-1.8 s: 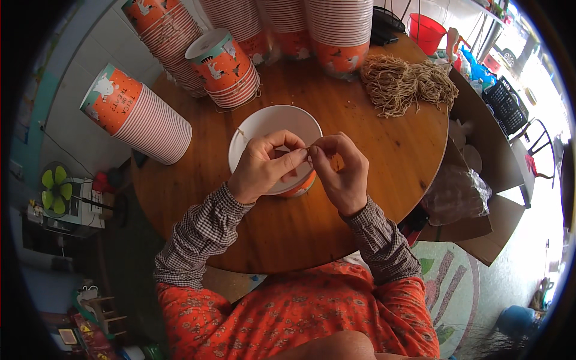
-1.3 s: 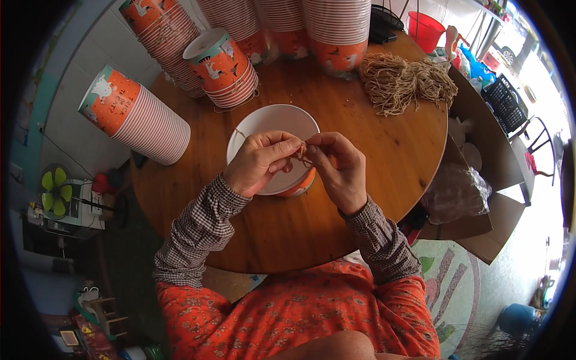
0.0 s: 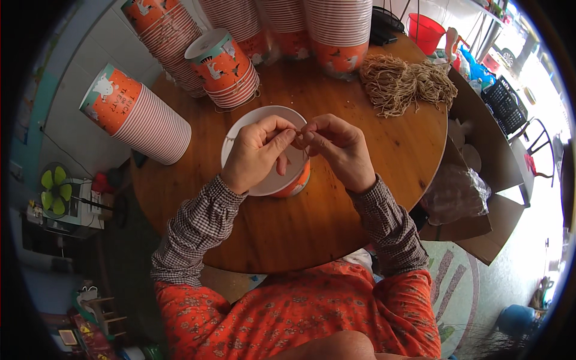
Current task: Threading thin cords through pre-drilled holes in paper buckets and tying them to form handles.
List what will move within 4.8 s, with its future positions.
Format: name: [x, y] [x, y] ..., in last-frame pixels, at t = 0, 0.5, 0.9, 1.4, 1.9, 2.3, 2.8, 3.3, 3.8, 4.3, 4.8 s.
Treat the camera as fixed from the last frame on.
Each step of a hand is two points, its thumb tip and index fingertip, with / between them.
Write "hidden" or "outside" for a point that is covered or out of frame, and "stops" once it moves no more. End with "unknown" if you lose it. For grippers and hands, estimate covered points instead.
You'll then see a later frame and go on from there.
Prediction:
thin tan cord: [300, 139] [302, 143] [301, 146] [303, 151] [306, 149] [299, 147] [296, 149] [300, 152] [299, 151] [297, 158] [296, 157]
left hand: [291, 133]/[297, 135] [298, 135]/[305, 139] [292, 128]/[298, 130] [293, 151]/[295, 147] [301, 154]/[303, 149] [294, 151]/[296, 150] [295, 156]/[295, 151] [295, 153]/[295, 151] [297, 155]/[298, 151] [298, 162]/[301, 152] [303, 161]/[303, 154]
right hand: [308, 136]/[306, 134] [313, 128]/[310, 127] [313, 130]/[310, 128] [309, 129]/[304, 126] [305, 130]/[302, 128] [314, 155]/[318, 148] [302, 165]/[302, 156] [300, 171]/[300, 164] [305, 160]/[310, 149] [303, 147]/[306, 147] [299, 145]/[302, 142]

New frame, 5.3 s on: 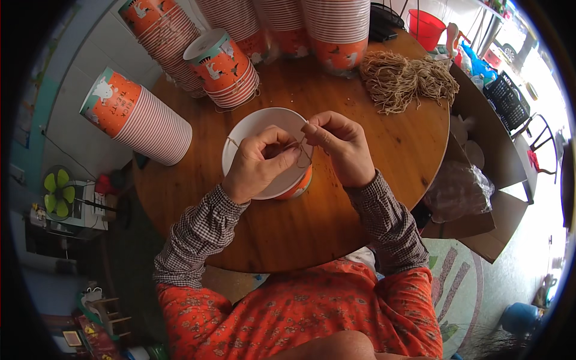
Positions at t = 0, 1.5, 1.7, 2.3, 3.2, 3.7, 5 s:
orange Halloween paper bucket: [268, 153] [270, 153] [270, 154] [271, 154] [271, 155] [267, 157] [251, 152]
thin tan cord: [301, 146] [292, 139] [293, 146] [287, 146] [286, 147] [290, 139] [239, 134]
left hand: [297, 151]/[297, 147] [285, 129]/[291, 131] [286, 132]/[290, 136] [278, 135]/[281, 139] [281, 134]/[282, 136] [287, 137]/[287, 136] [197, 105]/[211, 98]
right hand: [310, 128]/[306, 129] [300, 141]/[299, 137] [299, 148]/[301, 143] [299, 151]/[301, 148] [296, 160]/[301, 156] [289, 154]/[294, 143] [319, 168]/[307, 145]

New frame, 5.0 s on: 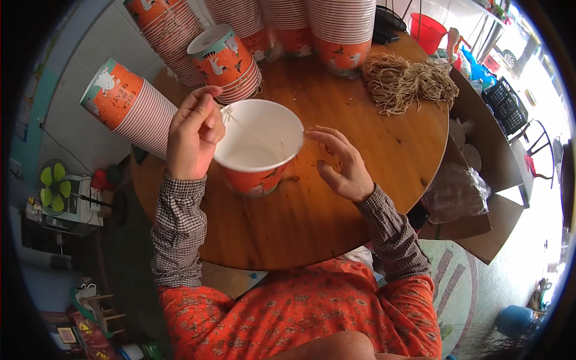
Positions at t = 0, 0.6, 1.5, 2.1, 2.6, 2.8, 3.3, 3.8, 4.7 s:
orange Halloween paper bucket: [257, 147] [227, 165] [209, 25] [222, 54] stops
thin tan cord: [245, 129] [232, 183] [211, 58] [225, 85] hidden hidden hidden hidden hidden
orange Halloween paper bucket: [112, 94] [112, 94] [112, 94] [112, 94] [112, 94] [114, 93] [94, 78] [226, 69] [244, 117]
left hand: [205, 97]/[219, 90] [217, 203]/[210, 201] [251, 157]/[243, 141] [252, 162]/[244, 148] [246, 155]/[238, 142] [223, 143]/[213, 133] [221, 141]/[214, 133] [221, 143]/[184, 127] [234, 150]/[229, 140]
right hand: [323, 165]/[312, 142] [316, 166]/[311, 154] [219, 13]/[213, 12] [224, 40]/[225, 38] [106, 63]/[107, 55] [100, 77]/[104, 71] [88, 22]/[90, 18] [275, 32]/[271, 43] [379, 84]/[381, 83]

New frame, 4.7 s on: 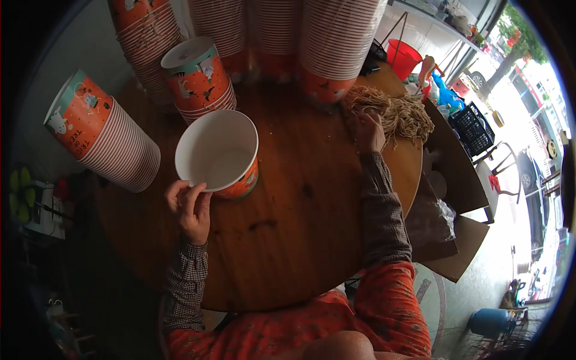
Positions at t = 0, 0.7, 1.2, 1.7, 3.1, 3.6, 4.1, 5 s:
orange Halloween paper bucket: [219, 155] [218, 155] [218, 155] [218, 155] [224, 165] [228, 161] stops
thin tan cord: hidden [286, 183] [293, 179] [292, 185] [293, 193] [302, 178] stops
left hand: [207, 192]/[203, 182] [238, 214]/[237, 222] [238, 211]/[237, 210] [232, 204]/[228, 201] [233, 196]/[238, 183] [240, 197]/[236, 195] [244, 199]/[241, 197] [255, 182]/[255, 181]
right hand: [357, 119]/[359, 119] [252, 220]/[246, 213] [250, 214]/[250, 206] [249, 211]/[249, 208] [254, 227]/[250, 223] [261, 190]/[259, 192] [262, 189]/[260, 193] [265, 188]/[265, 192]

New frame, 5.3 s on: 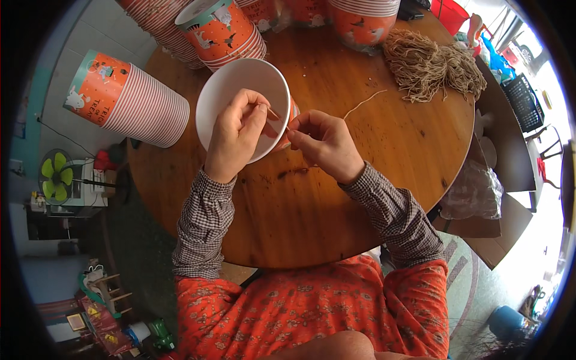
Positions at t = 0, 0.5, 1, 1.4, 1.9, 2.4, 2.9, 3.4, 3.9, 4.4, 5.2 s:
orange Halloween paper bucket: [246, 110] [249, 111] [266, 108] [268, 108] [265, 110] [275, 114] [275, 113] [268, 117] [267, 116] [266, 116] [259, 120]
thin tan cord: [345, 117] [302, 113] [309, 102] [323, 119] [314, 109] [318, 109] [320, 117] [311, 115] [307, 118] [307, 120] [313, 124]
left hand: [262, 107]/[267, 108] [296, 110]/[293, 88] [299, 113]/[301, 112] [318, 126]/[320, 128] [301, 113]/[309, 119] [303, 114]/[306, 116] [310, 120]/[314, 122] [305, 111]/[312, 118] [302, 118]/[304, 118] [300, 117]/[297, 116] [300, 118]/[304, 121]
right hand: [292, 132]/[292, 133] [303, 121]/[302, 111] [321, 110]/[319, 103] [333, 115]/[328, 99] [318, 113]/[317, 102] [338, 103]/[338, 98] [319, 125]/[320, 117] [316, 115]/[311, 113] [318, 121]/[317, 114] [311, 127]/[319, 120] [311, 128]/[314, 123]

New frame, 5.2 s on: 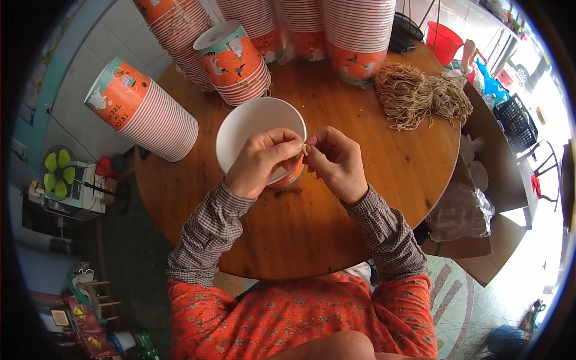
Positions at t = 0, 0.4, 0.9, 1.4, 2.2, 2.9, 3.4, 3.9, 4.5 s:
orange Halloween paper bucket: [262, 141] [266, 143] [265, 143] [265, 142] [266, 144] [286, 141] [312, 135] [297, 149] [285, 150]
thin tan cord: [306, 148] [303, 144] [309, 141] [313, 145] [313, 149] [328, 155] [352, 145] [359, 167] [267, 156]
left hand: [295, 142]/[299, 145] [293, 135]/[302, 140] [296, 143]/[303, 141] [298, 147]/[302, 148] [304, 148]/[305, 142] [297, 178]/[297, 174] [294, 175]/[299, 169] [254, 162]/[264, 152] [265, 161]/[264, 156]
right hand: [305, 150]/[308, 147] [307, 147]/[308, 138] [320, 133]/[316, 136] [328, 127]/[326, 132] [322, 149]/[324, 149] [360, 124]/[362, 134] [380, 131]/[368, 127] [473, 162]/[470, 148] [280, 160]/[275, 152]

